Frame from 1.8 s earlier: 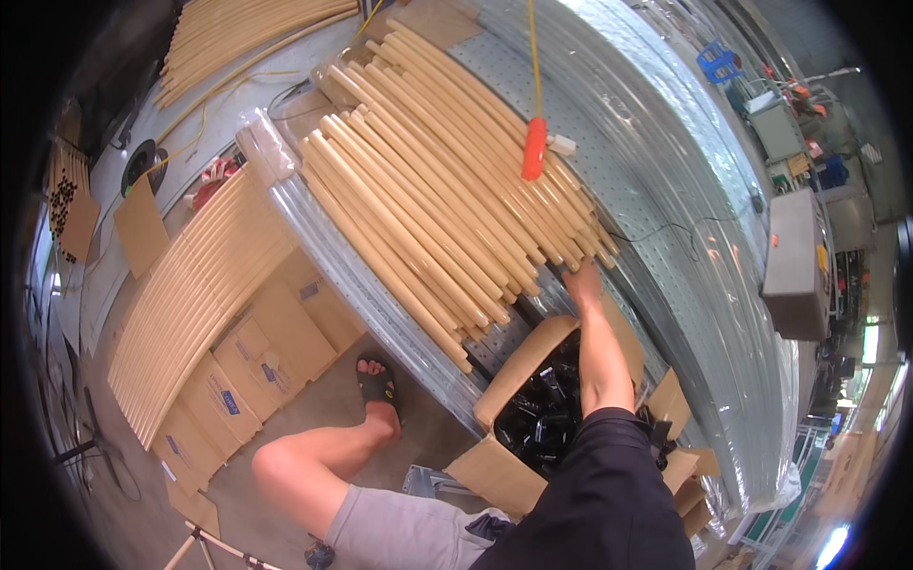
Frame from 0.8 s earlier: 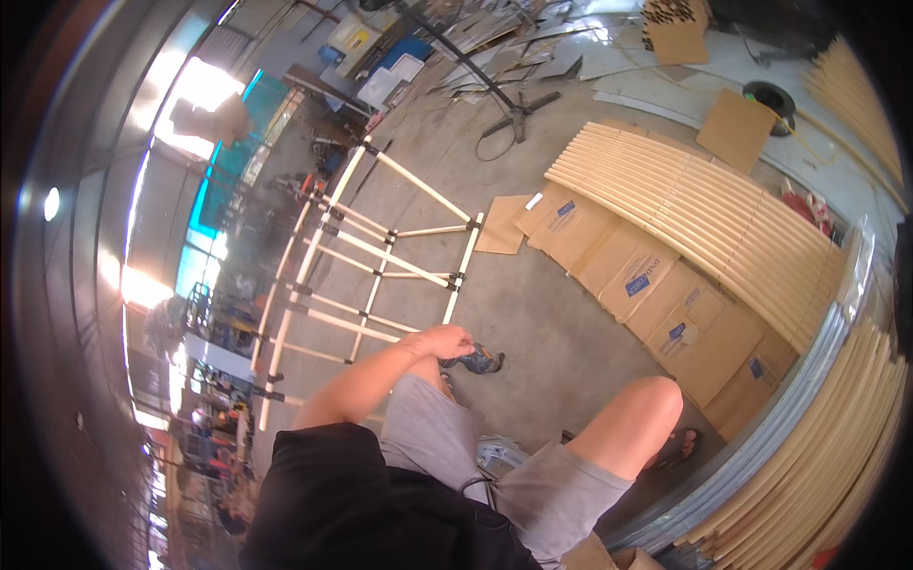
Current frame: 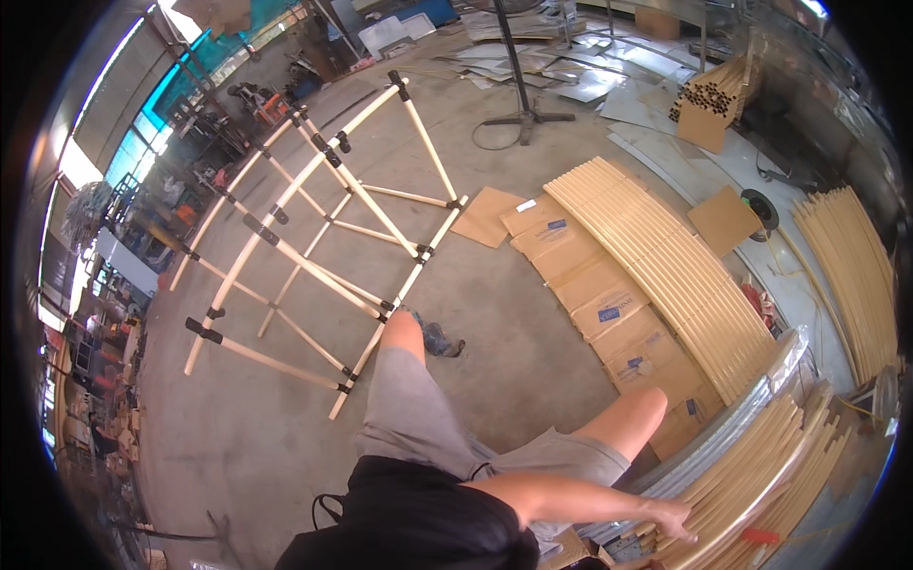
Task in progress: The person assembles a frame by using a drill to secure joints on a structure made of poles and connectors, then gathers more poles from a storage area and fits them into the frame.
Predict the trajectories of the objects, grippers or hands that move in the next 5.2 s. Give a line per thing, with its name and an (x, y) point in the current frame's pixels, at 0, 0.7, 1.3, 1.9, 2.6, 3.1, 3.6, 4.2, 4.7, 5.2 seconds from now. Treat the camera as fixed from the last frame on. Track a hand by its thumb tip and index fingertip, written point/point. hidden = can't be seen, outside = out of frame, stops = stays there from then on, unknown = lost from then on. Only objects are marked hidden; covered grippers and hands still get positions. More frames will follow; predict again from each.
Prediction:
bundle of beige poles: (742, 502) (697, 522) (696, 497) (708, 473) (711, 464) (704, 471) (721, 487) (742, 437) (743, 442) (744, 454)
single beige pole: hidden hidden hidden hidden (746, 538) (735, 520) hidden hidden hidden hidden
red power strip with yellow cord: (762, 536) (762, 536) (762, 536) (762, 536) (762, 536) (762, 536) (762, 536) (767, 524) outside hidden
left hand: (693, 525)/(685, 511) (673, 535)/(674, 536) (651, 512)/(647, 511) (673, 473)/(651, 486) (670, 472)/(648, 485) (679, 474)/(658, 482) (678, 492)/(670, 489) (679, 440)/(663, 445) (680, 442)/(663, 448) (688, 446)/(672, 456)
right hand: (642, 554)/(656, 546) (609, 545)/(597, 538) (574, 515)/(601, 518) outside outside (646, 527)/(628, 531) (591, 513)/(557, 527) (760, 511)/(744, 522) outside unknown

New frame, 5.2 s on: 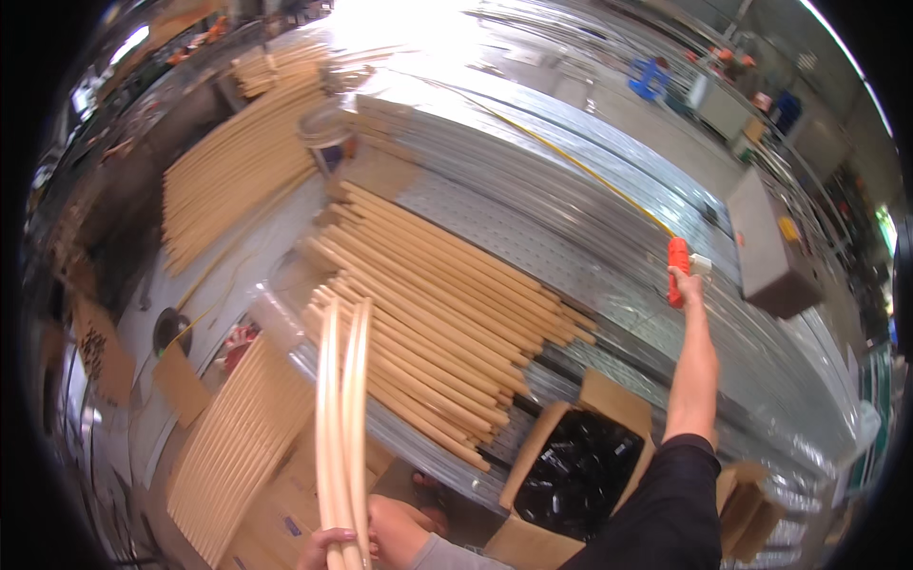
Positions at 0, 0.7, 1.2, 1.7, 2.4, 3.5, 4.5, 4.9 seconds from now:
bundle of beige poles: (341, 435) (341, 444) (357, 453) (337, 418) (333, 412) (334, 391) (347, 461) (346, 460)
red power strip with yellow cord: (678, 269) (612, 385) (577, 371) (606, 376) (642, 383) (642, 413) (658, 420) (658, 420)
left hand: (348, 537)/(368, 533) (335, 535)/(352, 533) (352, 531)/(368, 526) (344, 541)/(346, 539) (343, 541)/(343, 537) (334, 538)/(339, 542) (341, 515)/(343, 508) (345, 517)/(346, 510)
right hand: (663, 266)/(667, 277) (608, 400)/(626, 390) (606, 393)/(605, 388) (548, 361)/(553, 358) (650, 352)/(655, 355) (611, 375)/(617, 375) (642, 514)/(655, 504) (641, 507)/(656, 497)

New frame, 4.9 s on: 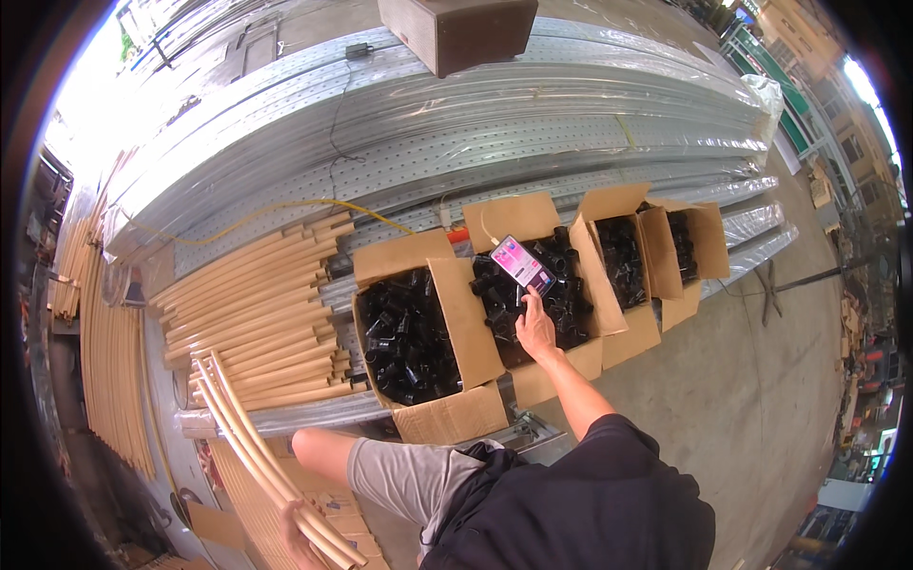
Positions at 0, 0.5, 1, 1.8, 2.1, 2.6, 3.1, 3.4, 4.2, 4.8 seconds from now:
left hand: (290, 502)/(299, 497) (301, 504)/(308, 500) (304, 500)/(308, 497) (300, 495)/(308, 493) (305, 492)/(314, 492) stops
right hand: (523, 316)/(527, 298) (486, 348)/(485, 330) (500, 331)/(506, 310) (477, 277)/(490, 260) (491, 281)/(505, 265) (519, 285)/(523, 250) (536, 274)/(517, 266) (534, 270)/(523, 247) (531, 279)/(527, 262) (526, 312)/(527, 304)

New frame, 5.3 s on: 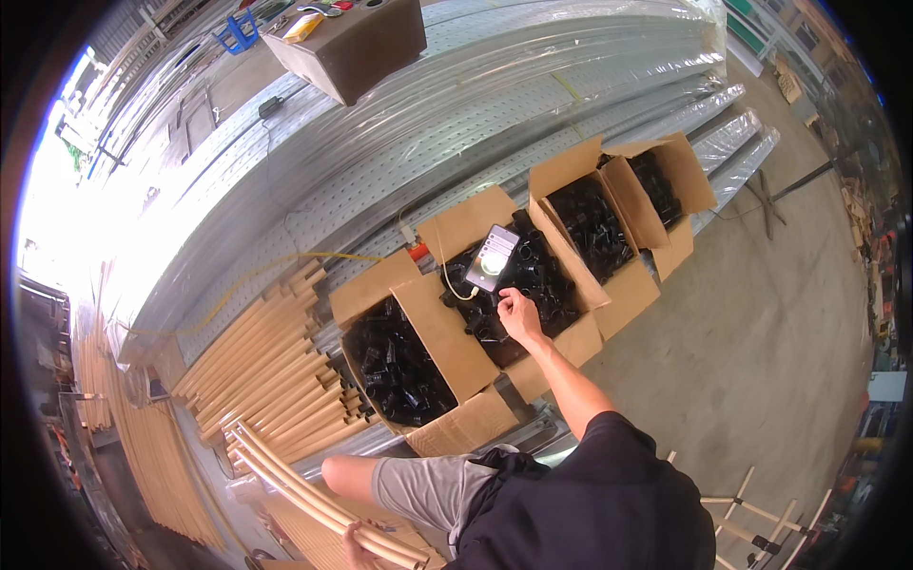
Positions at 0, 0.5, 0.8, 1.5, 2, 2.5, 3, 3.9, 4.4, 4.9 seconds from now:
left hand: (356, 523)/(362, 521) (351, 521)/(358, 519) (354, 520)/(362, 518) (360, 519)/(365, 516) (363, 519)/(367, 517) (365, 519)/(369, 516) (365, 517)/(369, 515) (367, 517)/(371, 515) (369, 519)/(373, 516) (375, 521)/(381, 519)
right hand: (502, 302)/(504, 291) (502, 300)/(505, 289) (503, 302)/(506, 289) (504, 296)/(504, 275) (501, 289)/(503, 262) (500, 283)/(498, 258) (499, 298)/(496, 273) (502, 291)/(502, 264) (495, 261)/(498, 250) (504, 254)/(474, 229)

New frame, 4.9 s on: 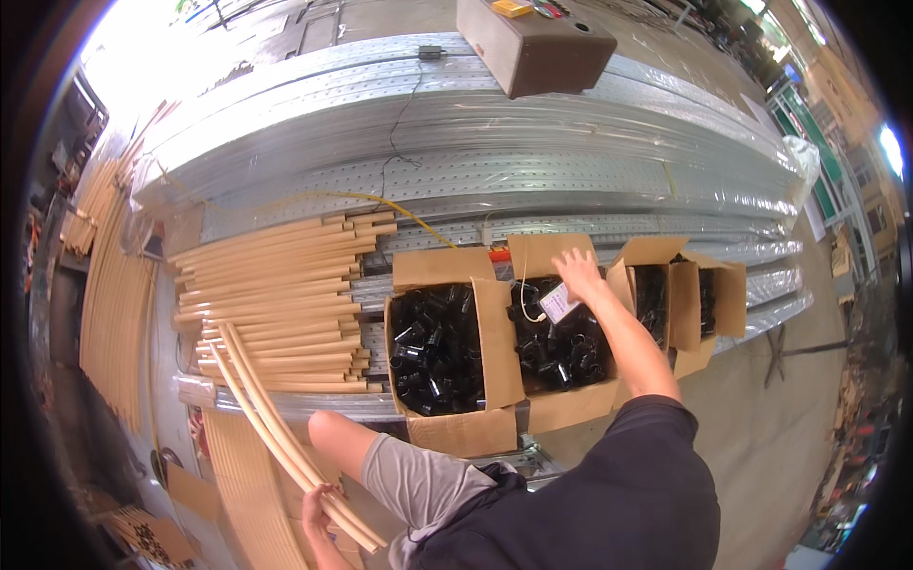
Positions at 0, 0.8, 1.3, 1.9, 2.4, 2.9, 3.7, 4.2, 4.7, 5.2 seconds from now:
bundle of beige poles: (280, 442) (276, 454) (278, 459) (266, 467) outside outside hidden hidden hidden hidden
smartphone: (565, 296) (539, 136) (580, 316) (564, 302) hidden hidden hidden hidden hidden hidden
left hand: (327, 487)/(332, 486) (330, 482)/(333, 481) (331, 481)/(332, 479) (333, 478)/(332, 475) (345, 486)/(339, 478) outside outside outside outside outside/(758, 569)
right hand: (570, 297)/(555, 264) (529, 161)/(555, 127) (578, 333)/(590, 308) (576, 321)/(572, 289) (483, 285)/(479, 263) (307, 562)/(309, 559) outside outside outside outside

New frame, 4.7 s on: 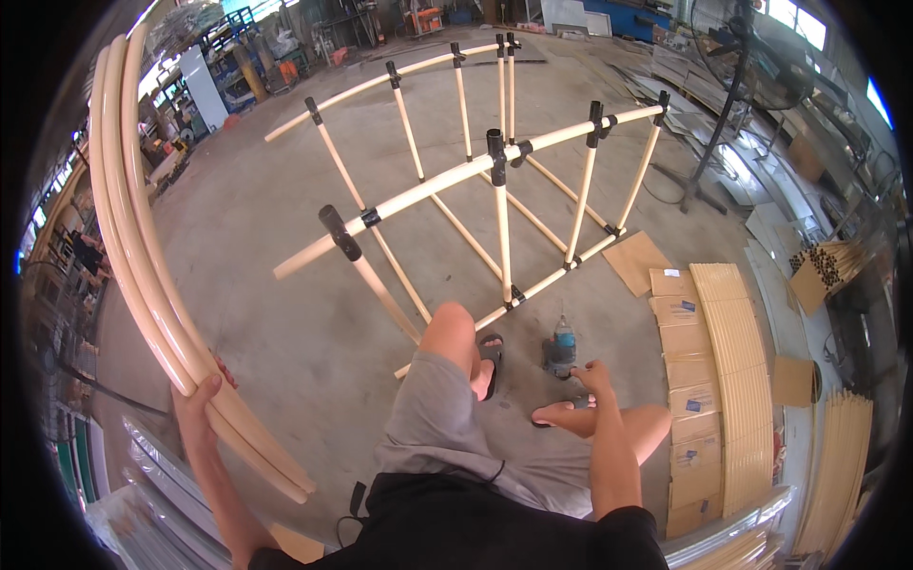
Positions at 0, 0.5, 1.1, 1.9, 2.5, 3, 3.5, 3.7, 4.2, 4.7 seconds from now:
bundle of beige poles: (154, 299) (145, 275) (171, 292) (285, 311) (398, 193) (467, 194) (448, 193) stops
single beige pole: hidden hidden hidden hidden hidden hidden (508, 305) (487, 284) (385, 197) (359, 181)
left hand: (216, 378)/(209, 357) (215, 362)/(205, 344) (219, 349)/(220, 342) (302, 374)/(294, 361) (404, 280)/(402, 263) (406, 296)/(402, 271) (403, 314)/(401, 298) (419, 294)/(415, 287) (394, 218)/(394, 230) (358, 167)/(368, 181)
right hand: (569, 369)/(585, 363) (546, 362)/(560, 356) (491, 370)/(506, 361) (485, 365)/(498, 360) (408, 245)/(404, 250) (491, 277)/(498, 285) (499, 303)/(506, 311) (483, 276)/(485, 283) (496, 311)/(507, 316) (558, 360)/(581, 355)

